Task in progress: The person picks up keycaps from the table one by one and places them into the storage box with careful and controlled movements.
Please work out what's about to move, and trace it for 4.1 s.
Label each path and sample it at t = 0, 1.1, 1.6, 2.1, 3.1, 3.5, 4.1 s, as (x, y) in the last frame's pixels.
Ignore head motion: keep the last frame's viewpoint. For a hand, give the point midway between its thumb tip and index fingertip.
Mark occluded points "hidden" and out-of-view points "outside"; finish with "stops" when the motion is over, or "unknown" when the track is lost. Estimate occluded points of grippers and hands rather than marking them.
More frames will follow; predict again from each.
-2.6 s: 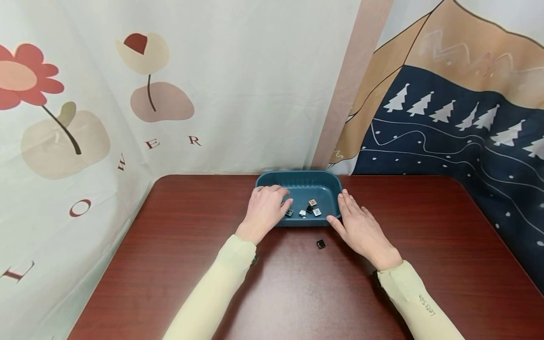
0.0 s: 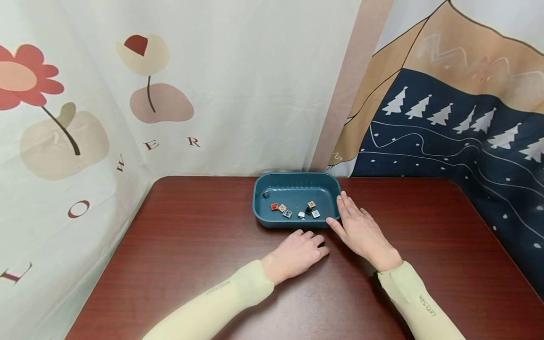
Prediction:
left hand: (314, 254) (300, 255) (300, 236) (295, 213) (289, 195) (290, 196) (291, 188)

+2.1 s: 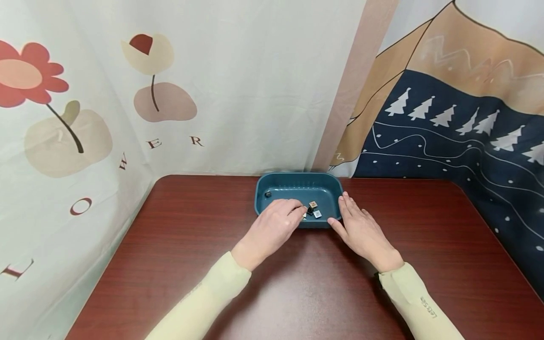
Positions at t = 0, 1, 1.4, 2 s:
left hand: (297, 213) (291, 195) (292, 196) (293, 188)

